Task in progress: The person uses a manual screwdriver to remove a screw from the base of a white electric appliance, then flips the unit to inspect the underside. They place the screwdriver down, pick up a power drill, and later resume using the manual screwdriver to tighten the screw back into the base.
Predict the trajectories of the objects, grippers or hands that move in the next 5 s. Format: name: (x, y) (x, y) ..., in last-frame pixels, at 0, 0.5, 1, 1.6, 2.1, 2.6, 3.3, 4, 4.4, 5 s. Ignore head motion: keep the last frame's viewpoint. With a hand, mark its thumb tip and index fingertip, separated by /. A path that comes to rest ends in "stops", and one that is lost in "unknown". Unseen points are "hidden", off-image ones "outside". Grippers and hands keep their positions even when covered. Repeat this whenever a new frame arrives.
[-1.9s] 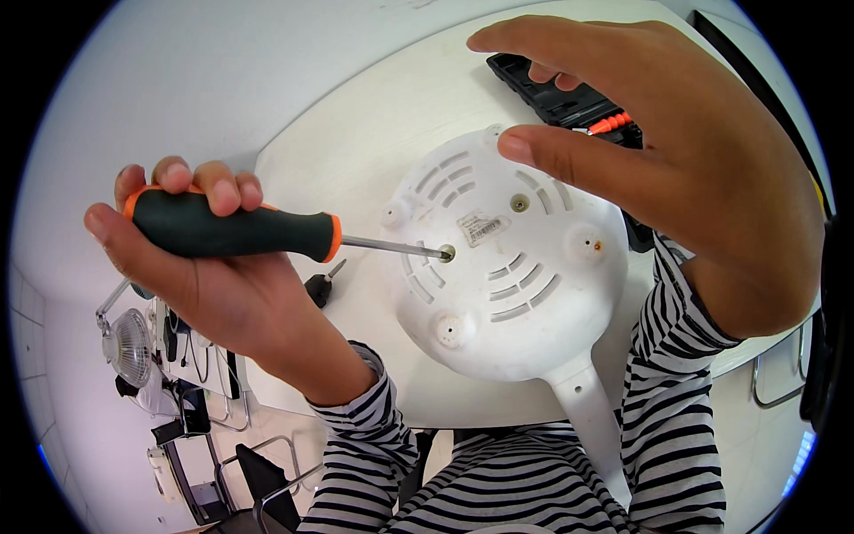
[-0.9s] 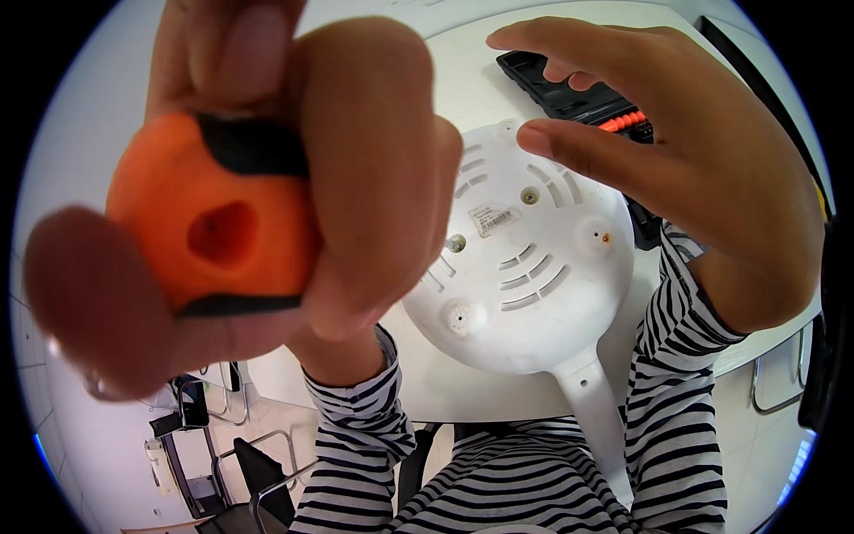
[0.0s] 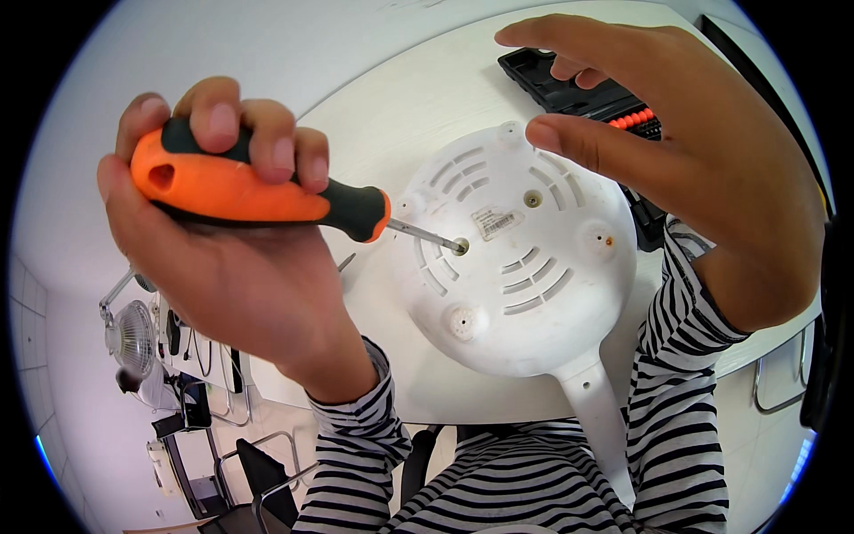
orange and dark green manual screwdriver: (320, 204) (269, 217) (325, 204) (307, 205) (321, 200) (328, 197) (339, 192) (387, 212) (364, 183) (329, 202)
left hand: (116, 168)/(163, 102) (57, 215)/(140, 263) (119, 134)/(158, 138) (120, 116)/(150, 125) (138, 99)/(173, 112) unknown
right hand: (555, 129)/(535, 38) (546, 138)/(533, 45) (538, 138)/(523, 50) (534, 140)/(523, 48) (540, 137)/(527, 46) (544, 135)/(532, 44) (545, 134)/(532, 37) (550, 129)/(539, 40) (547, 125)/(532, 34) (540, 128)/(528, 46)

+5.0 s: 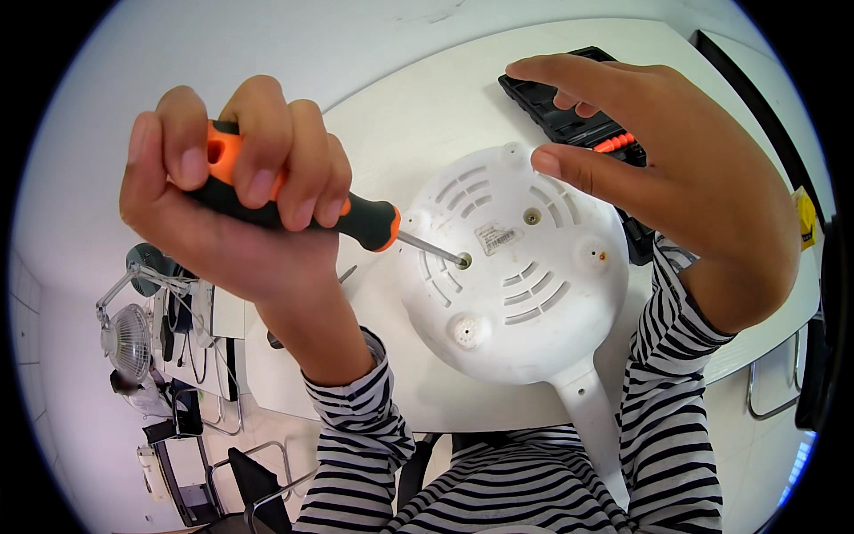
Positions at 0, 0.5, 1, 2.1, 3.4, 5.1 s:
orange and dark green manual screwdriver: (360, 220) (383, 212) (393, 226) (383, 187) (346, 227) (375, 238)
left hand: (142, 124)/(191, 189) (183, 37)/(245, 48) (156, 85)/(233, 139) (264, 23)/outside (213, 136)/(178, 119) (115, 224)/(192, 236)
right hand: (544, 155)/(535, 75) (558, 156)/(546, 65) (562, 150)/(556, 65) (391, 234)/(378, 160) (458, 223)/(429, 107) unknown

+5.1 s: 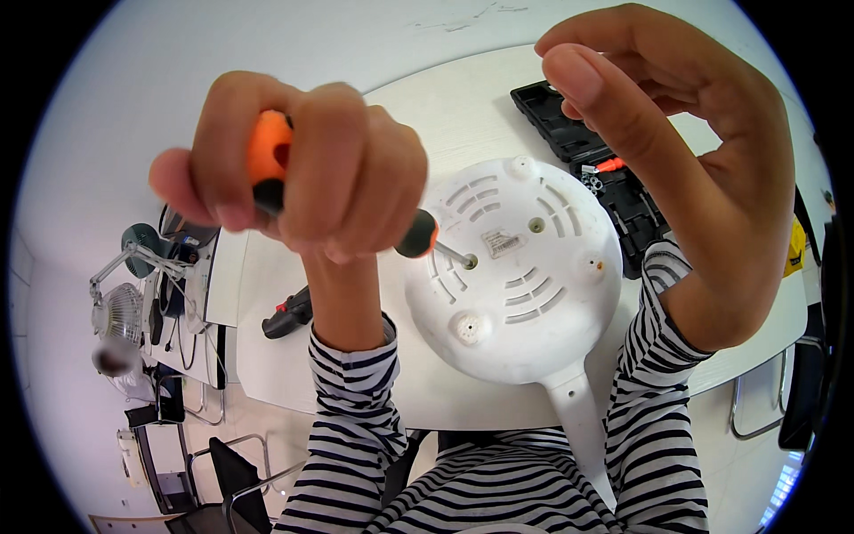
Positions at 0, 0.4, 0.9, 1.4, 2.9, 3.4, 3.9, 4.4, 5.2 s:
orange and dark green manual screwdriver: (411, 231) (401, 205) (407, 239) (410, 203) (374, 203) (378, 210) (384, 198) (380, 199) (388, 202)
left hand: (156, 189)/(239, 211) (229, 79)/(280, 27) (147, 120)/(290, 110) (276, 30)/(352, 71) (196, 75)/(251, 134) (134, 300)/(284, 313) (211, 88)/(261, 68) (231, 89)/(280, 78) (220, 80)/(286, 24)

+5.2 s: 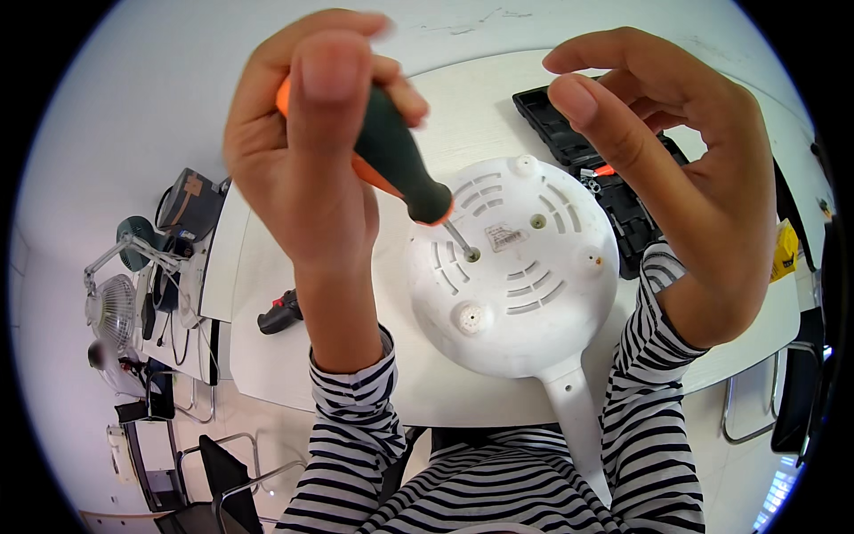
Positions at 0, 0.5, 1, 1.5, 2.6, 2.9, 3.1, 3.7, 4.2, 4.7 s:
orange and dark green manual screwdriver: (416, 187) (410, 217) (348, 142) (421, 185) (428, 227) (389, 234) (401, 215) (445, 196) (800, 171) (717, 253)
white electric frying pan: (514, 270) (514, 270) (514, 270) (514, 270) (514, 270) (514, 270) (514, 270) (507, 283) (468, 315) (363, 292)
left hand: (268, 48)/(324, 9) (241, 120)/(318, 106) (282, 221)/(347, 194) (265, 79)/(353, 55) (327, 190)/(468, 156) (370, 358)/(404, 338) (483, 412)/(502, 417) (608, 432)/(621, 417) (551, 436)/(561, 411) (471, 431)/(467, 400)
right hand: (551, 99)/(569, 74) (538, 104)/(562, 79) (559, 102)/(575, 73) (560, 100)/(576, 69) (419, 292)/(292, 186) (410, 253)/(384, 180) (337, 184)/(403, 96) (409, 133)/(495, 72) unknown

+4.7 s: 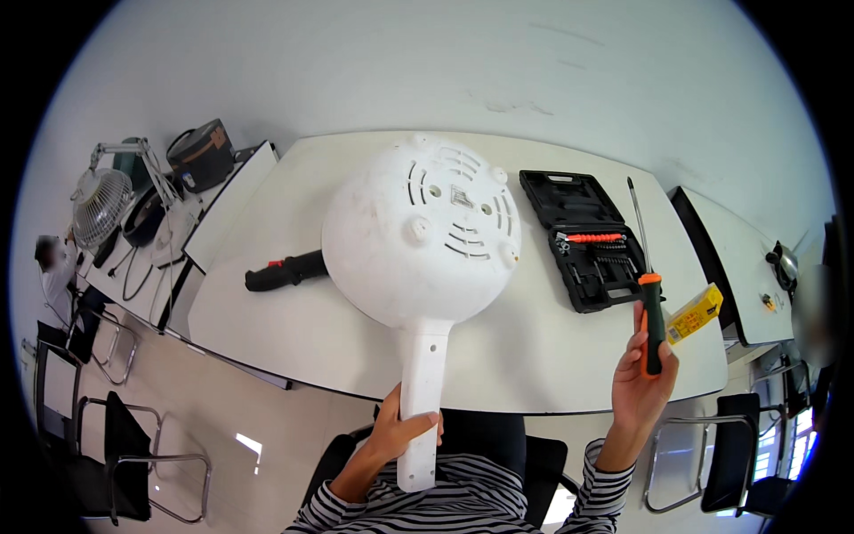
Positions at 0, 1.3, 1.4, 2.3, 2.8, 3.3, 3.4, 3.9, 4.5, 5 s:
orange and dark green manual screwdriver: (650, 283) (614, 341) (615, 339) (591, 279) (609, 283) hidden hidden hidden (598, 240) (550, 280)
white electric frying pan: (422, 236) (422, 248) (421, 250) (428, 260) (420, 240) (492, 231) (502, 237) (519, 242) (446, 189) (409, 182)
left hand: (436, 413)/(433, 389) (397, 444)/(402, 415) (398, 443)/(402, 414) (402, 451)/(404, 411) (396, 428)/(381, 387) (361, 386)/(342, 356) (358, 384)/(340, 357) (355, 383)/(334, 355) (408, 385)/(388, 351) (399, 407)/(402, 375)
right hand: (669, 341)/(657, 309) (585, 357)/(586, 339) (587, 357)/(586, 339) (553, 303)/(554, 266) (577, 307)/(575, 273) (570, 281)/(551, 263) (565, 283)/(543, 266) (574, 296)/(551, 279) (599, 252)/(576, 231) (541, 284)/(528, 271)

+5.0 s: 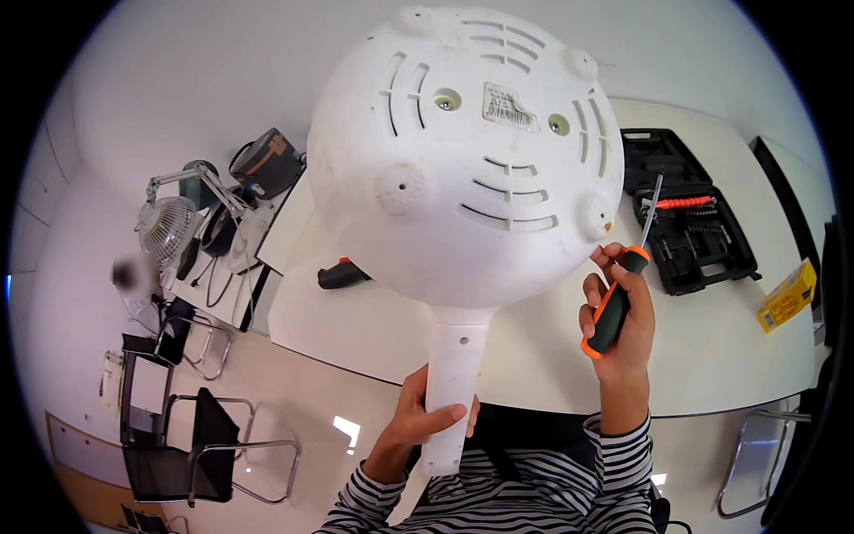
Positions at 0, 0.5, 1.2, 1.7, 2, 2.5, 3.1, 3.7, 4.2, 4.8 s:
orange and dark green manual screwdriver: (634, 262) (639, 281) (641, 289) (664, 306) (638, 303) (652, 302) (659, 288) (685, 244) (690, 218) (657, 216)
white electric frying pan: (464, 160) (504, 185) (432, 145) (501, 201) (503, 211) (500, 208) (505, 224) (493, 223) (492, 220) (494, 214)
left hand: (463, 409)/(471, 374) (420, 430)/(480, 397) (374, 405)/(409, 411) (418, 381)/(457, 371) (425, 403)/(465, 389) (453, 433)/(478, 407) (476, 421)/(483, 399) (470, 379)/(491, 374) (465, 367)/(487, 363) (500, 338)/(502, 323)
right hand: (623, 266)/(608, 252) (599, 294)/(605, 269) (605, 303)/(612, 280) (623, 320)/(637, 294) (595, 315)/(617, 294) (629, 307)/(635, 295) (642, 314)/(646, 291) (668, 258)/(669, 258) (695, 234)/(702, 216) (666, 241)/(663, 214)

